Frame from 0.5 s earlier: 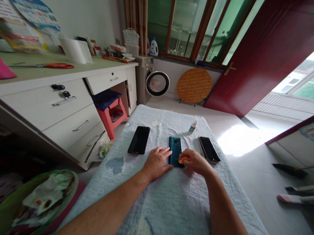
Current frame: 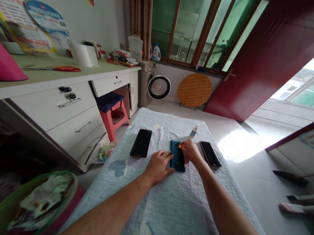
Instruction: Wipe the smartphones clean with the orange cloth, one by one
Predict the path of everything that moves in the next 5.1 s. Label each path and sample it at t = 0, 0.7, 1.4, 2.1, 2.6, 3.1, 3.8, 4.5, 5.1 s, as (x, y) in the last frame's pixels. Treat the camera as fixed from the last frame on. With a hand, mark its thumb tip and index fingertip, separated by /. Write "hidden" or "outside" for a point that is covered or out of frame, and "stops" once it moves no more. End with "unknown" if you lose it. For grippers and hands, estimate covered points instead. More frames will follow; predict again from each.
orange cloth: (181, 146) (180, 148) (175, 144) (180, 141) (172, 140) (173, 157) (171, 143) (183, 144) (176, 151)
left hand: (177, 170)/(175, 156) (176, 171)/(175, 156) (176, 171)/(175, 156) (176, 171)/(175, 156) (176, 171)/(175, 155) (173, 170)/(170, 145) (175, 171)/(176, 155) stops
right hand: (183, 146)/(180, 146) (182, 149)/(179, 149) (178, 146)/(173, 146) (181, 141)/(177, 141) (173, 143)/(169, 144) (176, 160)/(171, 162) (173, 144)/(169, 146) (185, 144)/(181, 145) (178, 151)/(174, 152)

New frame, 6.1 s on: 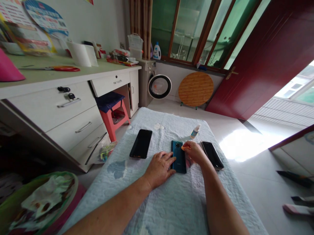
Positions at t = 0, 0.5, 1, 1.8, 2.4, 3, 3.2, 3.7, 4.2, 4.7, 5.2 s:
orange cloth: (184, 148) (186, 161) (191, 176) (202, 158) (206, 161) (211, 165) stops
left hand: (176, 172)/(178, 159) (176, 172)/(177, 159) (175, 172)/(177, 159) (175, 171)/(174, 156) (176, 172)/(174, 158) (177, 171)/(177, 162) (178, 172)/(179, 162) (174, 164)/(178, 156) (168, 156)/(169, 146) (171, 158)/(170, 147) (171, 159)/(170, 148)
right hand: (185, 148)/(183, 149) (186, 162)/(185, 163) (189, 173)/(186, 175) (193, 154)/(193, 155) (189, 157)/(185, 157) (185, 159)/(185, 152) (183, 159)/(186, 150) (183, 161)/(178, 151) (171, 165)/(166, 158) (171, 162)/(179, 151) (176, 164)/(181, 151)

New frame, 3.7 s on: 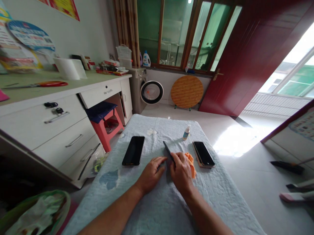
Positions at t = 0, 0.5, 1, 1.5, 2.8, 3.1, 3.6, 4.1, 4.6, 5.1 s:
orange cloth: (191, 163) (191, 163) (191, 163) (191, 163) (191, 163) (191, 163) (191, 163) (184, 159) stops
teal-backed smartphone: (170, 154) (168, 157) (169, 158) (170, 157) (203, 150) stops
black smartphone: (133, 150) (133, 150) (133, 150) (133, 150) (133, 150) (133, 150) (133, 150) (135, 148) (135, 148) (143, 141)
left hand: (166, 167)/(170, 158) (160, 160)/(162, 150) (163, 161)/(162, 150) (162, 162)/(163, 151) (163, 163)/(163, 154) (163, 163)/(164, 154) (150, 153)/(150, 141) (142, 154)/(132, 141) (140, 153)/(129, 140) (145, 151)/(138, 135)
right hand: (175, 163)/(169, 154) (163, 169)/(159, 162) (164, 166)/(172, 153) (169, 167)/(173, 153) (201, 156)/(208, 147) (201, 156)/(208, 147) (191, 154)/(192, 145) (183, 158)/(180, 151) (184, 158)/(181, 151) (185, 157)/(182, 152)

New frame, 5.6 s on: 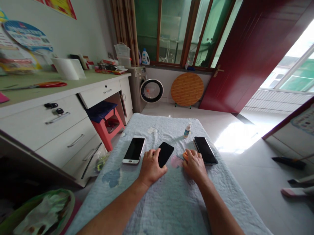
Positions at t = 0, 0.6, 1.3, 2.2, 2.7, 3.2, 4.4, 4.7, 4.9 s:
orange cloth: (186, 156) (182, 158) (180, 158) (174, 155) (170, 159) (173, 157) (176, 161) (176, 156) (176, 160)
black smartphone: (163, 155) (163, 157) (168, 160) stops
left hand: (163, 164)/(160, 149) (168, 172)/(161, 153) (168, 177)/(167, 155) (170, 176)/(166, 155) (170, 177)/(165, 155) (170, 177)/(162, 157) (168, 174)/(166, 157) stops
right hand: (186, 160)/(184, 152) (181, 157)/(179, 158) (180, 158)/(180, 156) (174, 155)/(171, 156) (171, 159)/(170, 161) (171, 158)/(170, 157) (176, 161)/(173, 162) (176, 157)/(174, 157) (174, 160)/(173, 160)

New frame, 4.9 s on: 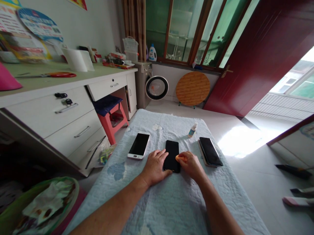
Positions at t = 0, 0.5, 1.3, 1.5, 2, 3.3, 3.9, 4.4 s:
orange cloth: (179, 159) (176, 161) (172, 144) (172, 150) (172, 165) (173, 155) (178, 146) (167, 142)
right hand: (179, 158)/(177, 158) (177, 162)/(173, 162) (172, 144)/(170, 144) (173, 150)/(169, 150) (176, 167)/(170, 170) (176, 158)/(171, 160) (178, 146)/(177, 149) (168, 142)/(166, 144)

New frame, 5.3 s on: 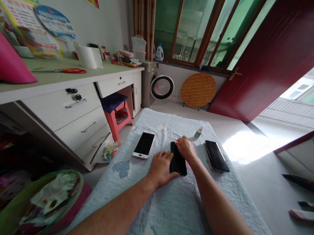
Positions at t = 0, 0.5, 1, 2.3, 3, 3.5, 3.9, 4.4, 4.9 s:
orange cloth: (178, 143) (179, 144) (176, 150) (172, 151) (187, 169) (177, 167) (182, 148) (176, 161) (180, 150)
left hand: (180, 176)/(175, 155) (180, 175)/(175, 155) (179, 176)/(173, 149) (178, 176)/(173, 148) (179, 178)/(175, 155) stops
right hand: (177, 142)/(176, 144) (180, 143)/(178, 145) (178, 152)/(174, 152) (174, 152)/(170, 154) (190, 172)/(182, 173) (179, 169)/(174, 171) (183, 149)/(180, 149) (179, 163)/(172, 163) (181, 151)/(177, 151)

